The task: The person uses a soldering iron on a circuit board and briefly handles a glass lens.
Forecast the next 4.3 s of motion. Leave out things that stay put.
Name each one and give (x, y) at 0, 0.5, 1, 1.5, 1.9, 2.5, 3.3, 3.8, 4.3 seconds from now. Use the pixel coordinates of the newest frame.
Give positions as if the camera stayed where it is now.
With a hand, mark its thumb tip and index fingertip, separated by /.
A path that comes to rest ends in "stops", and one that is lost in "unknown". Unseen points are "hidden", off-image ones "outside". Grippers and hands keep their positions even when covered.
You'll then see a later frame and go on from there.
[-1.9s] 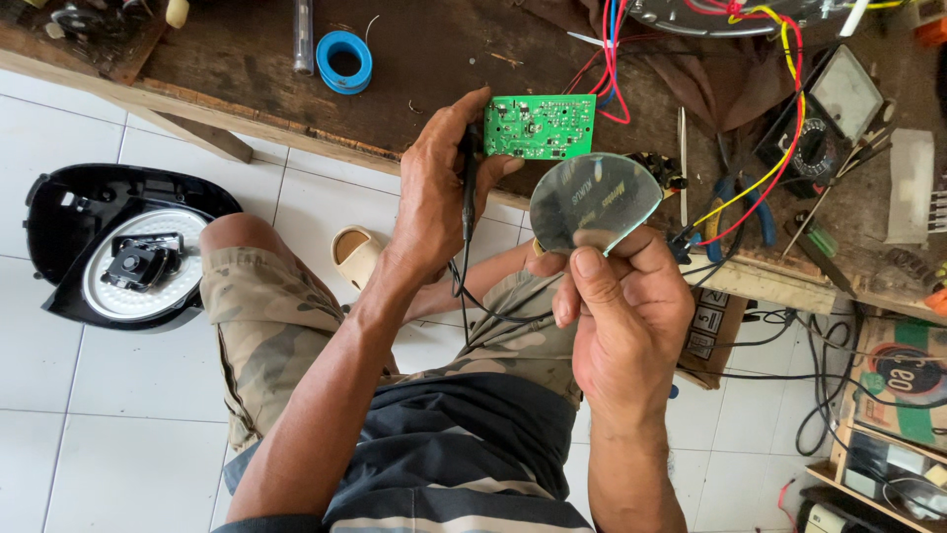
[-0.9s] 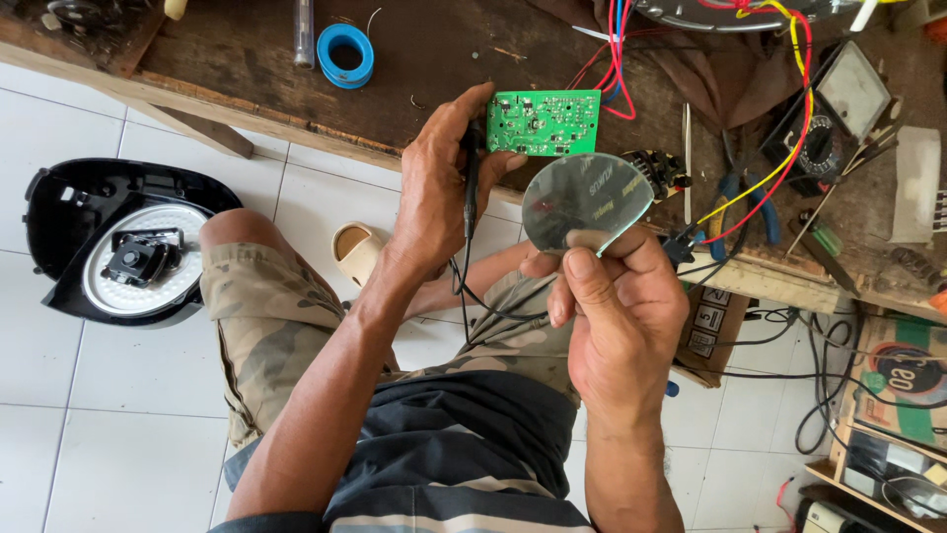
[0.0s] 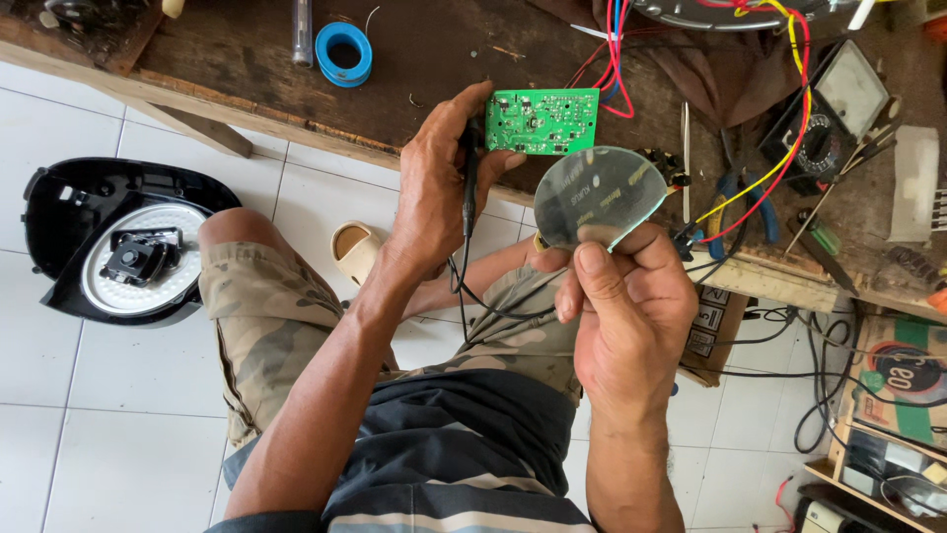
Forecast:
round glass lens: (598, 197) (596, 197) (605, 195) (608, 192) (607, 193) (605, 192) (600, 186) (823, 227) (879, 273)
black test probe: (471, 179) (470, 180) (470, 179) (468, 178) (468, 180) (470, 180) (471, 180) (470, 181) (484, 202)
right hand: (587, 252)/(586, 245) (587, 252)/(586, 245) (593, 249)/(594, 242) (597, 247)/(597, 244) (595, 249)/(595, 242) (592, 248)/(592, 241) (591, 243)/(589, 237) (790, 267)/(797, 271) (865, 285)/(865, 289)

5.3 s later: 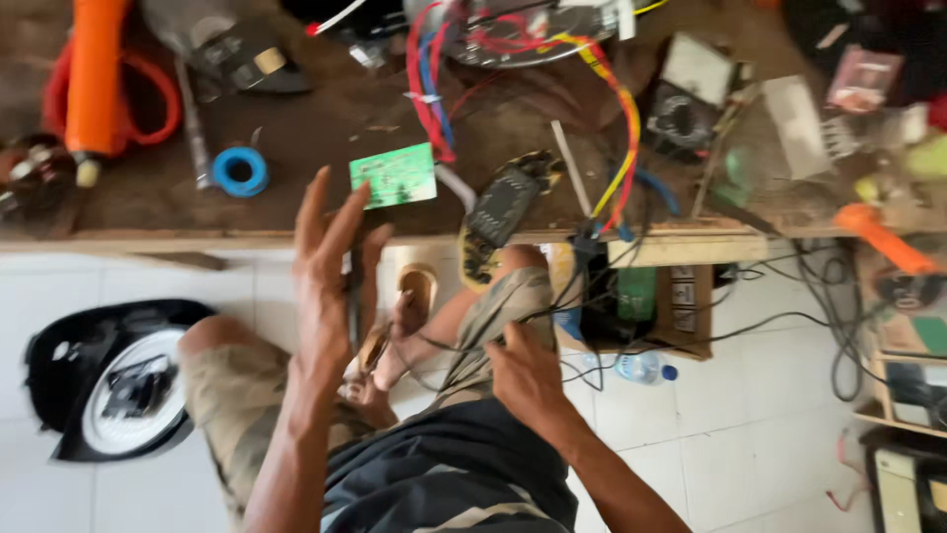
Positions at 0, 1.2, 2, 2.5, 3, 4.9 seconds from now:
black test probe: (354, 296) (352, 350) (379, 389) (240, 365) hidden hidden
off-white test probe: hidden (411, 478) (426, 436) (548, 385) (786, 357) (814, 402)
left hand: (386, 232)/(367, 190) (344, 327)/(334, 328) (347, 376)/(357, 336) (233, 365)/(233, 369) outside/(40, 426) (16, 414)/(11, 406)
right hand: (496, 360)/(487, 349) (400, 483)/(373, 403) (429, 458)/(391, 410) (618, 355)/(588, 328) (896, 368)/(806, 324) (946, 372)/(853, 363)

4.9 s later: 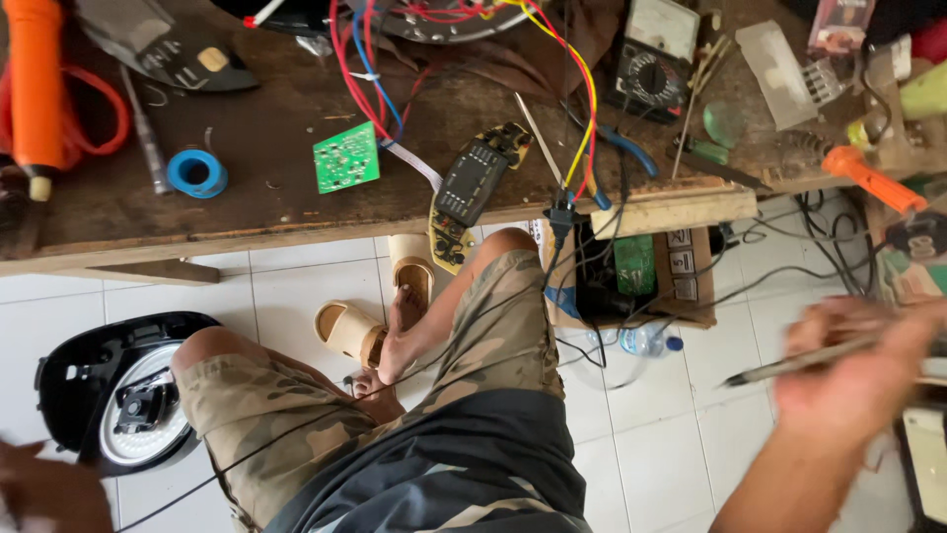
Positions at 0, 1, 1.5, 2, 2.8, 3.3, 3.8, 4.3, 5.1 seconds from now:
green circuit board: (346, 157) (370, 165) stops
off-white test probe: (806, 360) (500, 193) (500, 172) (484, 162) (482, 160) (484, 159) (478, 160) stops
left hand: (22, 433)/(16, 425) (401, 206)/(389, 187) (394, 202)/(378, 189) (391, 191)/(373, 178) stops
right hand: (942, 315)/(844, 315) (474, 195)/(465, 173) (438, 159)/(445, 145) (422, 157)/(427, 149) stops

